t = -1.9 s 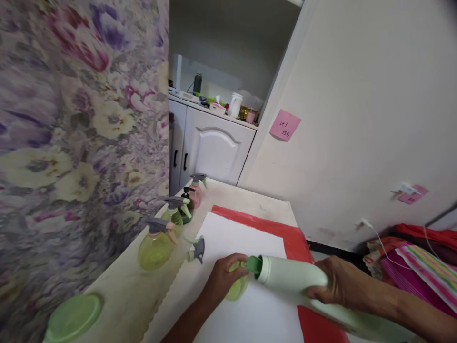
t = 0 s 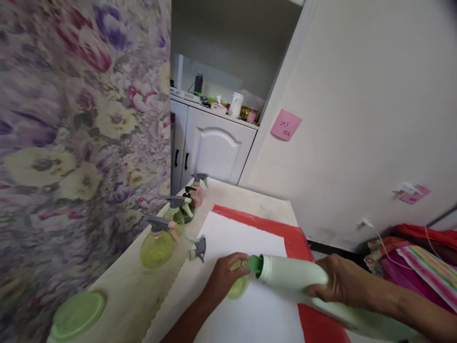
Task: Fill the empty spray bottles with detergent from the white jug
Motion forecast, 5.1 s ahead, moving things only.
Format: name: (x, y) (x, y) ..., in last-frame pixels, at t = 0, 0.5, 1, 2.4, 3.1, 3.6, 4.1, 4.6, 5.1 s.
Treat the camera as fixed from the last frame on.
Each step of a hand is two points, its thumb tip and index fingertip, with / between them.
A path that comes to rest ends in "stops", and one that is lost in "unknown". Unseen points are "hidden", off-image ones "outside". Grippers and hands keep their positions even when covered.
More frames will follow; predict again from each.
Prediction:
white detergent jug with green spout: (313, 288) (313, 287) (314, 287) (314, 286) (315, 287) (314, 287) (310, 295) (307, 263) (270, 234)
right hand: (311, 290)/(324, 292) (310, 289)/(323, 290) (310, 291)/(323, 290) (309, 289)/(322, 290) (309, 288)/(322, 288) (309, 290)/(322, 291) (310, 297)/(322, 301) (322, 247)/(337, 275) (300, 231)/(288, 247)

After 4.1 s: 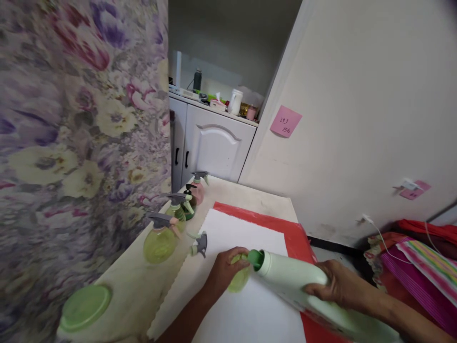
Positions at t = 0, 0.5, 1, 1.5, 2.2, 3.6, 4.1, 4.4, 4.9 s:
white detergent jug with green spout: (308, 288) (306, 257) (270, 230) stops
yellow-green spray bottle body: (239, 273) (236, 272) (233, 272) (233, 271) (252, 299) (253, 307) (250, 305) stops
gray trigger spray head with tube: (201, 244) (201, 244) (201, 244) (201, 244) (201, 244) (201, 244) (202, 243) (218, 242) (270, 257)
left hand: (248, 263)/(251, 257) (244, 261)/(247, 254) (240, 264)/(245, 255) (239, 267)/(245, 254) (258, 290)/(261, 276) (233, 294)/(234, 278) (203, 252)/(201, 249) (211, 257)/(217, 250) (297, 281)/(279, 253)
right hand: (308, 289)/(320, 293) (321, 242)/(335, 268) (299, 226)/(288, 242) (295, 237)/(287, 242) (267, 328)/(267, 300) (255, 335)/(261, 286) (251, 331)/(255, 283) (254, 334)/(258, 284) (256, 330)/(259, 284)

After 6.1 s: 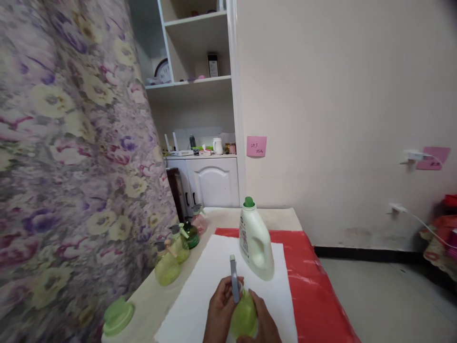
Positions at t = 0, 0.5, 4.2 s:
yellow-green spray bottle body: (244, 316) (243, 315) (253, 323)
right hand: (245, 341)/(249, 291) (243, 341)/(246, 290) (264, 299)/(243, 311)

